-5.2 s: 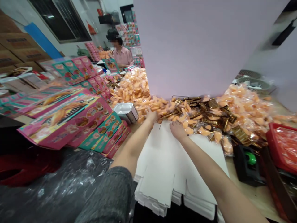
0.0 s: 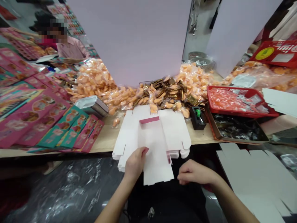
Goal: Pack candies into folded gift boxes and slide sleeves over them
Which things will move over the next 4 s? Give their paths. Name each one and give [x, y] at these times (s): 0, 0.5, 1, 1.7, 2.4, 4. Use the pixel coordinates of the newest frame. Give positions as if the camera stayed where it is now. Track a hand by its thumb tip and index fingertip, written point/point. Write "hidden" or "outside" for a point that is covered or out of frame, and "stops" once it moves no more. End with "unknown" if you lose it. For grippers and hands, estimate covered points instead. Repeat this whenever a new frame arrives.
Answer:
pink and white folding gift box: [155, 149] [164, 134] [162, 131] [157, 127] [156, 127] hidden
left hand: [144, 152]/[146, 148] [145, 166]/[151, 155] [145, 162]/[152, 152] [147, 146]/[143, 140] [150, 149]/[146, 150] unknown
right hand: [175, 173]/[174, 173] [173, 142]/[172, 149] [171, 143]/[175, 147] [166, 144]/[168, 136] [156, 146]/[155, 149] [154, 98]/[153, 88]

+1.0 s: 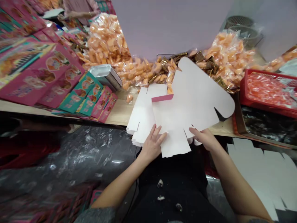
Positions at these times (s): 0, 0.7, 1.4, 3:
pink and white folding gift box: [181, 115] [176, 109] [173, 109] hidden
left hand: [159, 141]/[168, 133] [163, 127]/[159, 121] [164, 130]/[160, 131] unknown
right hand: [189, 128]/[192, 133] [184, 128]/[185, 121] [171, 128]/[169, 131] [172, 76]/[174, 62]

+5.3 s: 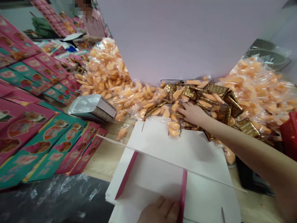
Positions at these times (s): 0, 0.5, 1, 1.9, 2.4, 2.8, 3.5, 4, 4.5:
pink and white folding gift box: hidden hidden [153, 174] [161, 142] [156, 136] [156, 136] [156, 136] hidden hidden
right hand: [186, 114]/[179, 106] [189, 116]/[180, 104] [200, 97]/[197, 80] outside outside outside outside outside outside

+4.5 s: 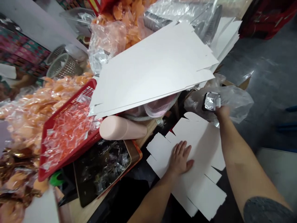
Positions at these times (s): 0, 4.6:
large translucent plastic bag: [223, 103] outside
left hand: [193, 161]/[190, 146] outside

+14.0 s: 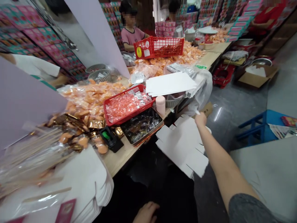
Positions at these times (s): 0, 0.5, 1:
pink and white folding gift box: [49, 214] [49, 214] [68, 187]
large translucent plastic bag: [200, 90] [203, 111] hidden
left hand: [154, 222]/[160, 210] outside outside
right hand: [192, 117]/[195, 117] [180, 154]/[181, 145] [72, 212]/[88, 197]

